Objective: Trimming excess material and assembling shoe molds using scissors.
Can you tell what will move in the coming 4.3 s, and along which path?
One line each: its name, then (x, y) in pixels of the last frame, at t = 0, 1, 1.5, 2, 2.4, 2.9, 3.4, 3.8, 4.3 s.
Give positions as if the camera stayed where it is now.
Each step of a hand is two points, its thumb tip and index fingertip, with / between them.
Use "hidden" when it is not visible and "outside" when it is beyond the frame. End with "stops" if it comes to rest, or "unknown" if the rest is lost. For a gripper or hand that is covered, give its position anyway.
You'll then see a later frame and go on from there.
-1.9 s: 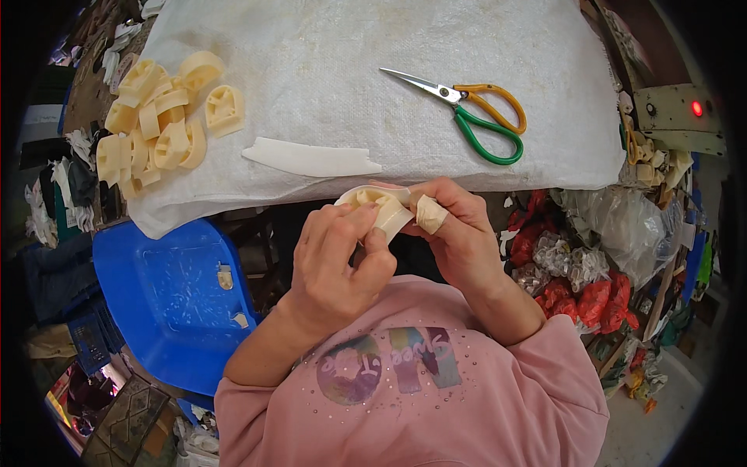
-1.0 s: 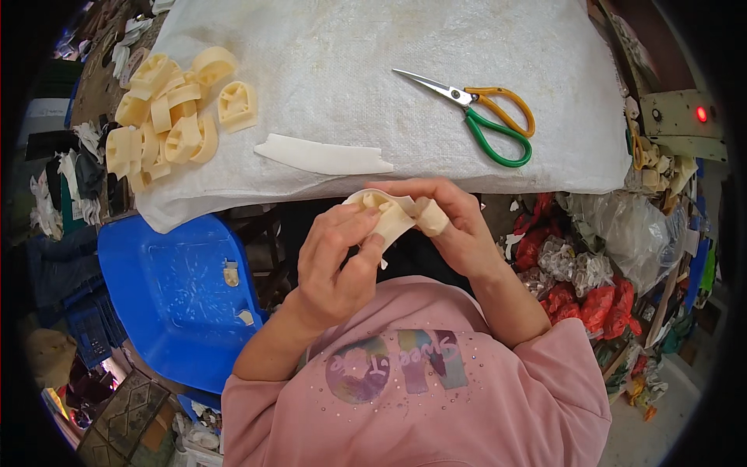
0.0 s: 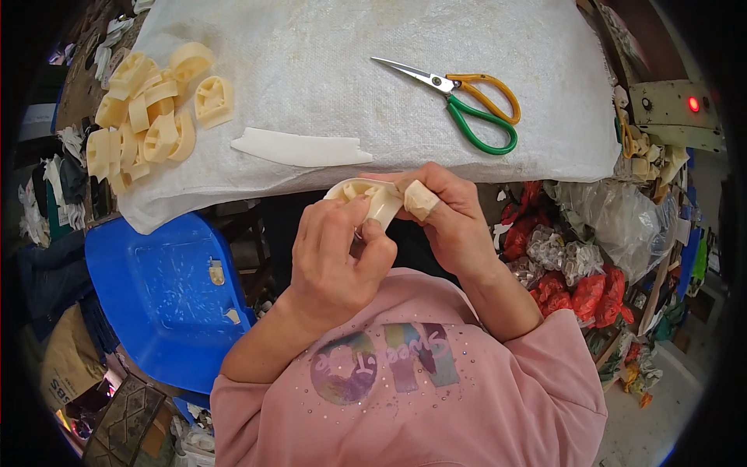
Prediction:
cream plastic shoe heel with silver covering: (369, 202) (372, 191) (376, 194) (398, 214) (399, 202) (369, 205) (366, 221) (381, 230) (369, 209)
left hand: (367, 231)/(369, 238) (361, 203)/(351, 201) (365, 193)/(351, 185) (385, 206)/(377, 191) (390, 219)/(393, 218) (358, 198)/(377, 149) (352, 205)/(363, 153) (339, 189)/(359, 137) (334, 174)/(343, 140)
right hand: (409, 182)/(383, 184) (379, 162)/(369, 122) (391, 182)/(389, 164) (394, 177)/(404, 181) (410, 203)/(382, 147) (371, 239)/(402, 134) (368, 237)/(376, 161) (367, 192)/(349, 193) (375, 199)/(363, 147)

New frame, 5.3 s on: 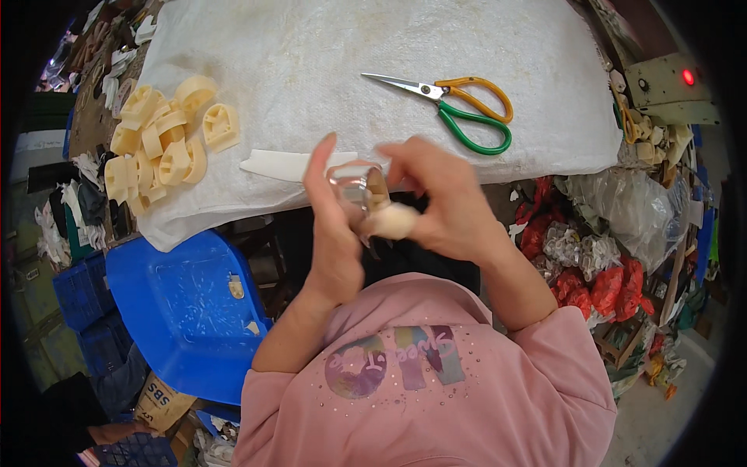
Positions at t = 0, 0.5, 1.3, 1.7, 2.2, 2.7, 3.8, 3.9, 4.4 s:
cream plastic shoe heel with silver covering: (362, 201) (386, 211) (385, 200) (368, 194) (403, 190) (396, 210) (393, 218) (394, 218) (393, 140)
left hand: (349, 202)/(336, 139) (377, 229)/(366, 179) (397, 207)/(364, 174) (379, 201)/(363, 171) (383, 230)/(396, 195) (371, 225)/(361, 214) (373, 221)/(375, 206) (376, 217)/(374, 196) (377, 153)/(387, 139)
right hand: (378, 210)/(379, 146) (409, 162)/(397, 171) (402, 164)/(380, 159) (382, 190)/(374, 146) (421, 169)/(399, 140) (402, 179)/(386, 187) (412, 213)/(389, 186) (417, 212)/(391, 183) (484, 127)/(466, 92)

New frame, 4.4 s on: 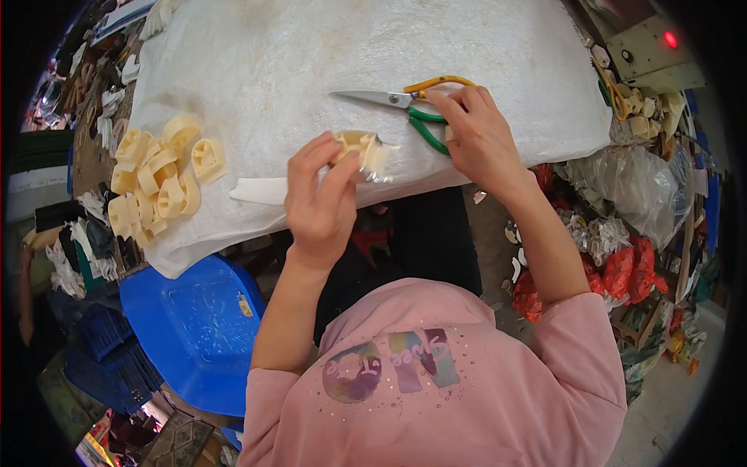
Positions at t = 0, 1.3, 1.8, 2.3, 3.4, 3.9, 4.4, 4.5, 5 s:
green and yellow handled scissors: (407, 102) (427, 218) (462, 205) (463, 187) (499, 144) (470, 128) (454, 90) (464, 87) (476, 75)
left hand: (351, 169)/(354, 155) (359, 184)/(364, 170) (353, 180)/(364, 167) (352, 181)/(364, 168) (359, 177)/(367, 161) (359, 173)/(366, 158) (357, 173)/(363, 157) (358, 178)/(362, 163) (359, 182)/(352, 168)
right hand: (458, 125)/(434, 93) (430, 238)/(414, 231) (466, 235)/(467, 189) (477, 201)/(471, 172) (512, 200)/(512, 137) (440, 164)/(452, 99) (431, 112)/(438, 72) (437, 111)/(442, 67) (458, 104)/(458, 55)

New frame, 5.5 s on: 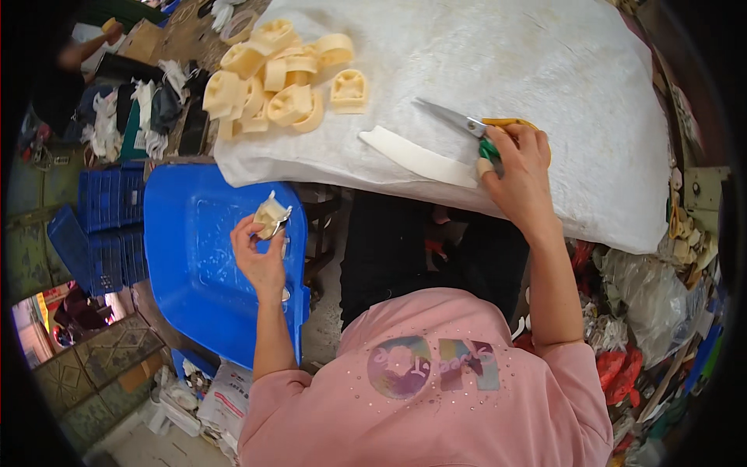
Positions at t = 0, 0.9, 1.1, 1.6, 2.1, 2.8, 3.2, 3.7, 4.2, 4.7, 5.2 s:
cream plastic shoe heel with silver covering: (271, 217) (247, 291) stops
white and silver curved strip: (423, 161) (407, 144) (364, 157) (301, 168) (336, 166) (425, 187) (426, 192) (433, 184) (454, 190) (450, 205) (455, 200)
cream plastic shoe heel: (348, 91) (348, 91) (348, 91) (349, 91) (449, 137) (468, 219) (470, 216) (459, 198) (464, 206) (463, 214) (465, 218)
left hand: (281, 232)/(263, 226) (395, 190)/(396, 180) (380, 168)/(403, 158) (279, 177)/(305, 144) (326, 172)/(354, 143) (414, 194)/(453, 166) (418, 206)/(454, 172) (390, 191)/(411, 180) (425, 211)/(429, 193) (435, 212)/(468, 202) (457, 215)/(472, 216)
right hand: (490, 163)/(492, 127) (440, 170)/(439, 162) (409, 194)/(409, 181) (374, 111)/(355, 82) (453, 165)/(478, 106) (470, 215)/(489, 206) (472, 206)/(491, 197) (475, 221)/(458, 204) (474, 233)/(460, 212) (471, 230)/(456, 214) (472, 239)/(459, 222)

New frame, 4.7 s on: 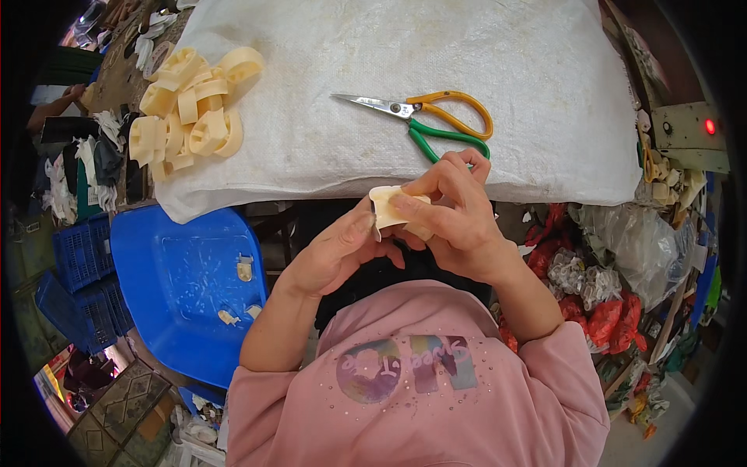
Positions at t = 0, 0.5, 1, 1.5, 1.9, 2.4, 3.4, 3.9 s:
green and yellow handled scissors: (407, 112) (407, 112) (407, 112) (407, 112) (407, 112) (409, 112) (271, 124) (271, 124)
white and silver curved strip: (375, 204) (382, 198) (386, 202) (373, 194) (361, 188) (370, 174) (330, 201) (363, 201)
cream plastic shoe heel: (397, 209) (401, 212) (407, 220) (415, 237) (384, 201) (336, 211) (309, 240) (343, 224)
left hand: (363, 214)/(406, 192) (391, 211)/(414, 205) (383, 221)/(381, 206) (406, 225)/(393, 213) (369, 223)/(373, 219) (343, 237)/(327, 237) (321, 262)/(298, 267) (352, 250)/(346, 246)
right hand: (414, 222)/(389, 211) (417, 230)/(394, 219) (421, 227)/(400, 207) (432, 241)/(401, 223) (412, 244)/(395, 216) (455, 143)/(446, 109) (367, 197)/(348, 175) (395, 210)/(373, 197)

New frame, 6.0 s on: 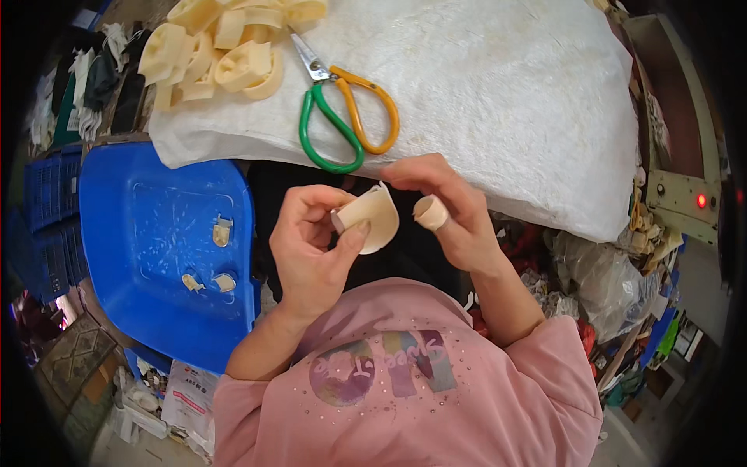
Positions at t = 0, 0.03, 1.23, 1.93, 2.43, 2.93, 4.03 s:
white and silver curved strip: (394, 214) (395, 210) (326, 214) (295, 235) (278, 213) (298, 208) (279, 193)
cream plastic shoe heel: (369, 219) (371, 222) (349, 226) (320, 216) (303, 224) (304, 242) (301, 218)
left hand: (366, 225)/(349, 206) (368, 227)/(351, 209) (344, 224)/(337, 203) (272, 224)/(302, 145) (280, 215)/(307, 168) (257, 222)/(311, 167) (271, 194)/(288, 154)
right hand: (413, 202)/(400, 168) (404, 208)/(393, 181) (355, 204)/(358, 190) (338, 240)/(340, 145) (308, 253)/(306, 170) (323, 179)/(307, 178) (319, 214)/(293, 174)

